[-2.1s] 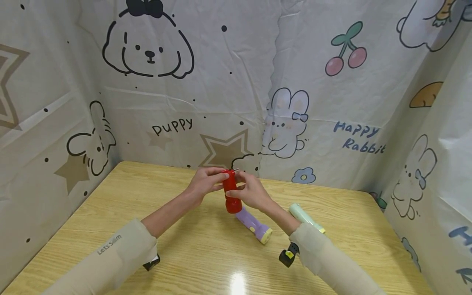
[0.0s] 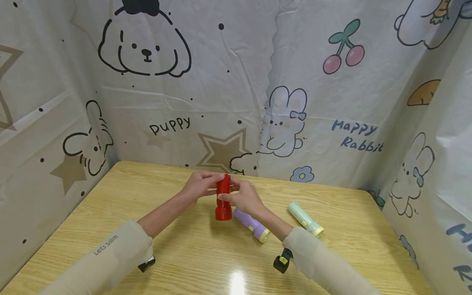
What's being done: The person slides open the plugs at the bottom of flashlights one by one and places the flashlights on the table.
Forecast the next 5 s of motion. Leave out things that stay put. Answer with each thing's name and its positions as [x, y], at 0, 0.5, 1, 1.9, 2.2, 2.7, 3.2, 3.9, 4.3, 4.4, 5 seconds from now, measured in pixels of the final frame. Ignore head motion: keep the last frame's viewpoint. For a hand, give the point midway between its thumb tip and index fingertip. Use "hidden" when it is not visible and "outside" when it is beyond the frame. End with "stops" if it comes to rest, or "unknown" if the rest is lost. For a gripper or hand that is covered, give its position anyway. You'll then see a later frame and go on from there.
red flashlight: [223, 198] [222, 200] [221, 201] [218, 204] [217, 205] [215, 206] [214, 208] [212, 212] [211, 213] stops
left hand: [219, 176] [219, 178] [218, 179] [216, 182] [216, 183] [215, 184] [215, 186] [214, 191] [212, 191] stops
right hand: [216, 189] [215, 191] [214, 192] [212, 196] [212, 196] [211, 198] [211, 200] [210, 204] [208, 205] stops

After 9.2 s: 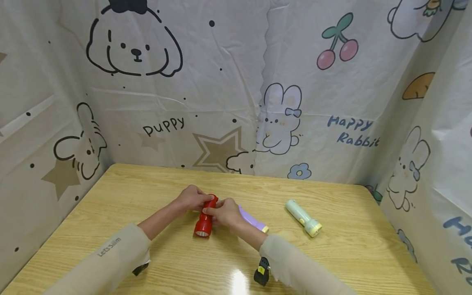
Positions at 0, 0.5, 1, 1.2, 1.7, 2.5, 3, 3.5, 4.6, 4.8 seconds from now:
right hand: [204, 208] [204, 208] [204, 208] [204, 209] [204, 209] [204, 209] [204, 209] [206, 206] [212, 195] [214, 192]

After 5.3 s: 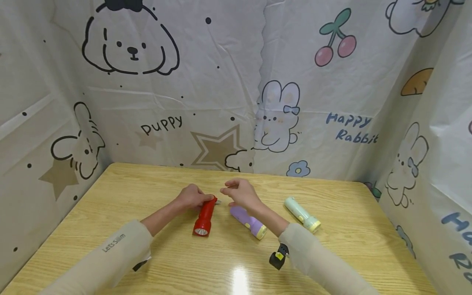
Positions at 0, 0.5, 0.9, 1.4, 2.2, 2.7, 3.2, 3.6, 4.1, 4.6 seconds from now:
right hand: [218, 186] [222, 186] [226, 187] [231, 188] [235, 196] [235, 201] [235, 204] [235, 208] [235, 212] [235, 213]

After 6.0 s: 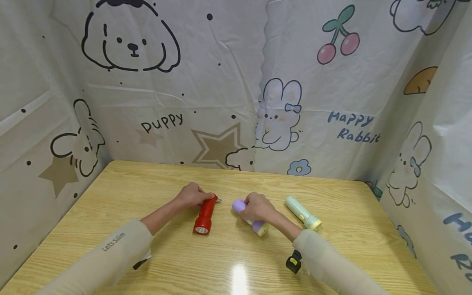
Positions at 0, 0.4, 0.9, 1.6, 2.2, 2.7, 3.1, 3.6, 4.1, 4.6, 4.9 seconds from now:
purple flashlight with yellow rim: [250, 217] [249, 215] [250, 213] [249, 209] [249, 206] [249, 203] [250, 201] stops
right hand: [237, 211] [236, 208] [238, 203] [237, 199] [237, 196] [238, 192] [240, 189] stops

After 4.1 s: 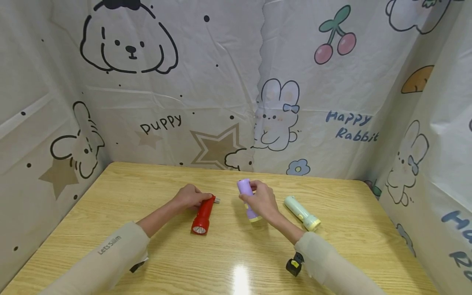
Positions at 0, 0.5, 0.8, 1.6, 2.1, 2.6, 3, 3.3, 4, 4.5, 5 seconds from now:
left hand: [205, 198] [204, 195] [204, 193] [206, 178] [209, 171] [217, 169] [222, 171] [226, 171] [229, 174] stops

